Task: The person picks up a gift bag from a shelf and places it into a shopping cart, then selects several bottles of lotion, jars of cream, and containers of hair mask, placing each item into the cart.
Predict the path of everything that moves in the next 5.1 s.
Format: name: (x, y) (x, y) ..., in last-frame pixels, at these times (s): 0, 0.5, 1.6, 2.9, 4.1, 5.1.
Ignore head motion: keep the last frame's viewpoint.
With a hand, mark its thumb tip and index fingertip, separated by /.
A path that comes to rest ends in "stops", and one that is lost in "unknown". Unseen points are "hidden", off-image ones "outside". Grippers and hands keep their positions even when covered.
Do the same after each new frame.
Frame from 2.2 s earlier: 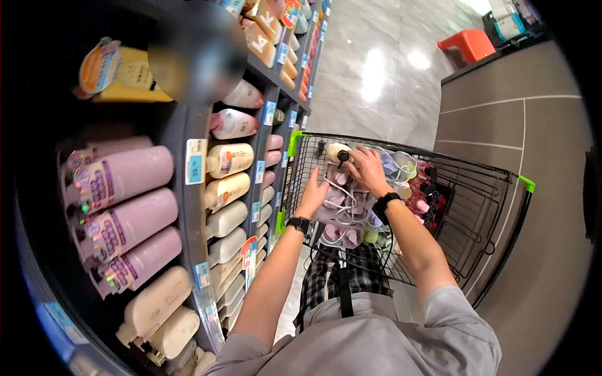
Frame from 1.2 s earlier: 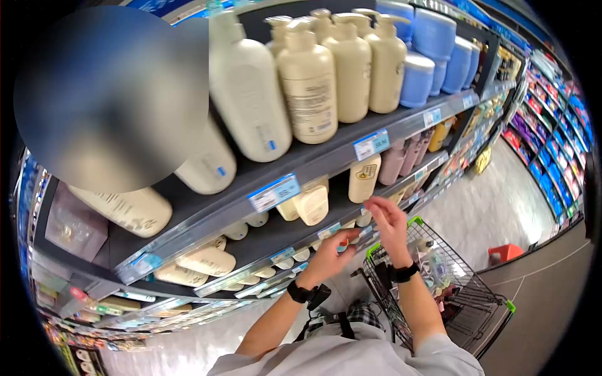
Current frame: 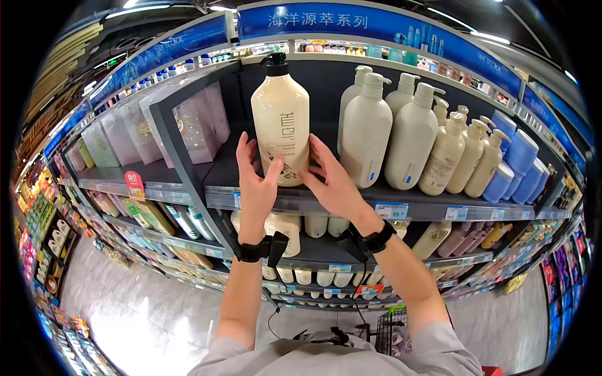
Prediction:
cream bottle with black pump: (281, 127) (289, 136) (452, 300) (428, 312) stops
left hand: (278, 154)/(248, 132) (293, 172)/(264, 137) (444, 314)/(449, 291) (430, 307)/(427, 311) (408, 322)/(408, 321) (377, 202)/(372, 178)
right hand: (301, 171)/(310, 132) (295, 167)/(317, 131) (475, 304)/(477, 298) (435, 311)/(441, 306) (456, 315)/(458, 311) (412, 188)/(405, 168)

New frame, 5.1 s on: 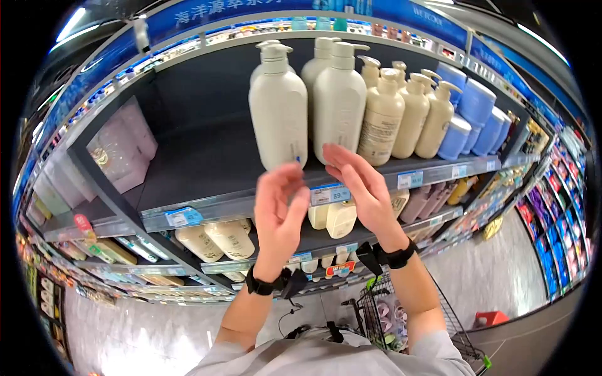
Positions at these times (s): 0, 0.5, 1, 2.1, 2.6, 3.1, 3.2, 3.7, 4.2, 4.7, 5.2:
white pump bottle: (278, 118) (279, 118) (278, 144) (426, 262) (416, 275) (408, 280) (407, 280) (398, 284) stops
left hand: (306, 191)/(294, 165) (293, 140)/(250, 107) (309, 174)/(259, 133) (424, 277)/(421, 258) (417, 284)/(415, 266) (409, 287)/(406, 273) (408, 287)/(405, 274) (401, 290)/(397, 278) (390, 292)/(389, 283) (382, 277)/(384, 267) (358, 216)/(357, 196)
right hand: (345, 165)/(333, 144) (312, 148)/(310, 127) (315, 170)/(322, 137) (431, 274)/(430, 278) (417, 288)/(413, 284) (408, 288)/(407, 285) (408, 288)/(406, 285) (405, 289)/(403, 287) (407, 290)/(404, 290) (393, 275)/(387, 273) (388, 192)/(382, 176)

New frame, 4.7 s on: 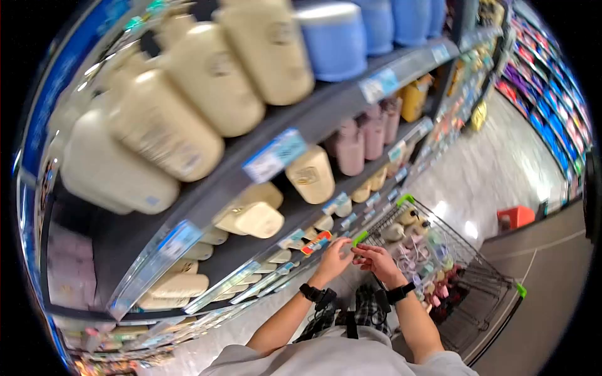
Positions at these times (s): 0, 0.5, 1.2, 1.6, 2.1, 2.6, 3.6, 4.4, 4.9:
white pump bottle: (118, 174) (118, 174) (111, 173) (127, 260) (336, 241) (384, 233) (379, 243) stops
left hand: (352, 251)/(351, 238) (208, 265)/(186, 248) (107, 197)/(93, 163) (160, 288)/(78, 277) (344, 270)/(313, 234) (391, 244)/(381, 221) (380, 247)/(378, 233) (340, 262)/(344, 248) (280, 256)/(275, 237)
right hand: (363, 247)/(356, 243) (218, 223)/(207, 197) (145, 234)/(123, 181) (169, 315)/(134, 263) (348, 292)/(358, 261) (395, 246)/(390, 240) (397, 238)/(385, 234) (410, 244)/(395, 244) (304, 217)/(289, 206)

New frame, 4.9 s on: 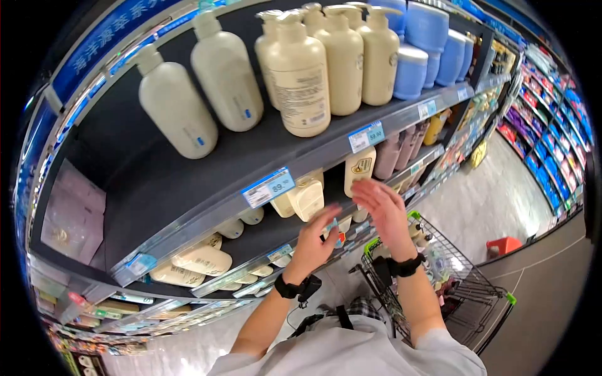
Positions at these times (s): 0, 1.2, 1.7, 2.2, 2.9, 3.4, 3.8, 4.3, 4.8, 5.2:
beige pump bottle: (299, 80) (342, 145) (400, 233) (391, 243) (380, 246) (376, 248) (378, 250) stops
left hand: (337, 226)/(338, 208) (366, 181)/(323, 111) (401, 248)/(404, 214) (393, 253)/(390, 232) (380, 256)/(376, 240) (376, 253)/(376, 243) (374, 255)/(376, 248) (379, 273)/(380, 265) (380, 299)/(391, 281) (374, 303)/(391, 283)
right hand: (377, 185)/(361, 179) (382, 198)/(402, 131) (403, 247)/(412, 218) (400, 236)/(403, 238) (382, 244)/(387, 242) (380, 244)/(386, 242) (379, 248)/(387, 245) (403, 268)/(404, 269) (420, 333)/(421, 337) (420, 336)/(419, 337)

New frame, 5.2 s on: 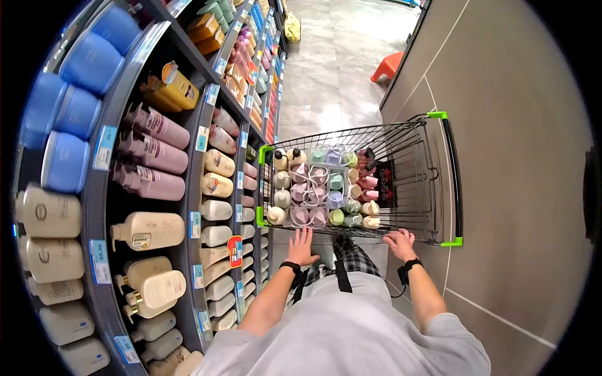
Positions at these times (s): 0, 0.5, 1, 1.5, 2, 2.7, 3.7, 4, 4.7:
beige pump bottle: (52, 258) (52, 258) (52, 258) (52, 258) (52, 258) (52, 258) (41, 262) (37, 262) (199, 104)
wire shopping cart with green corners: (359, 183) (361, 181) (361, 154) (357, 123) (354, 102) (346, 90) (345, 77) stops
left hand: (317, 255)/(310, 226) (306, 249)/(309, 220) (313, 218)/(312, 188) (317, 172)/(315, 150) (320, 142)/(315, 128) (303, 149)/(289, 146) (43, 260)/(41, 295) (43, 251)/(47, 285) (238, 104)/(190, 101)
right hand: (385, 237)/(386, 236) (383, 234)/(383, 234) (386, 196)/(387, 196) (385, 155)/(386, 158) (379, 128)/(383, 129) (375, 103)/(381, 108) (59, 260)/(47, 248) (62, 277)/(50, 267) (230, 97)/(203, 75)

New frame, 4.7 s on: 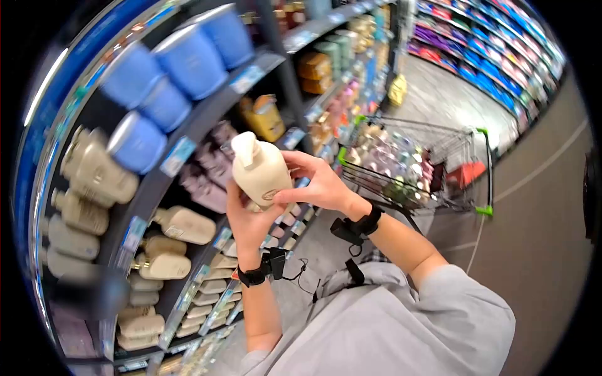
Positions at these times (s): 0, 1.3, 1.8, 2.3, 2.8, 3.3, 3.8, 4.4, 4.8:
beige pump bottle: (261, 173) (431, 148) (438, 154) (419, 186) (420, 187) (421, 187) (421, 187) hidden hidden
beige pump bottle: (105, 174) (105, 174) (105, 174) (105, 174) (105, 174) (105, 174) (105, 174) (105, 174) (92, 183)
left hand: (286, 196)/(254, 170) (430, 160)/(425, 145) (429, 167)/(423, 155) (422, 181)/(416, 170) (423, 182)/(416, 178) (407, 183)/(398, 179) (356, 196)/(346, 188) (129, 174)/(102, 193) (102, 165)/(84, 189)
right hand: (279, 196)/(271, 153) (428, 149)/(432, 142) (436, 156)/(440, 154) (424, 194)/(425, 186) (423, 193)/(422, 183) (432, 185)/(428, 187) (367, 172)/(363, 168) (170, 164)/(155, 158) (137, 193)/(123, 178)

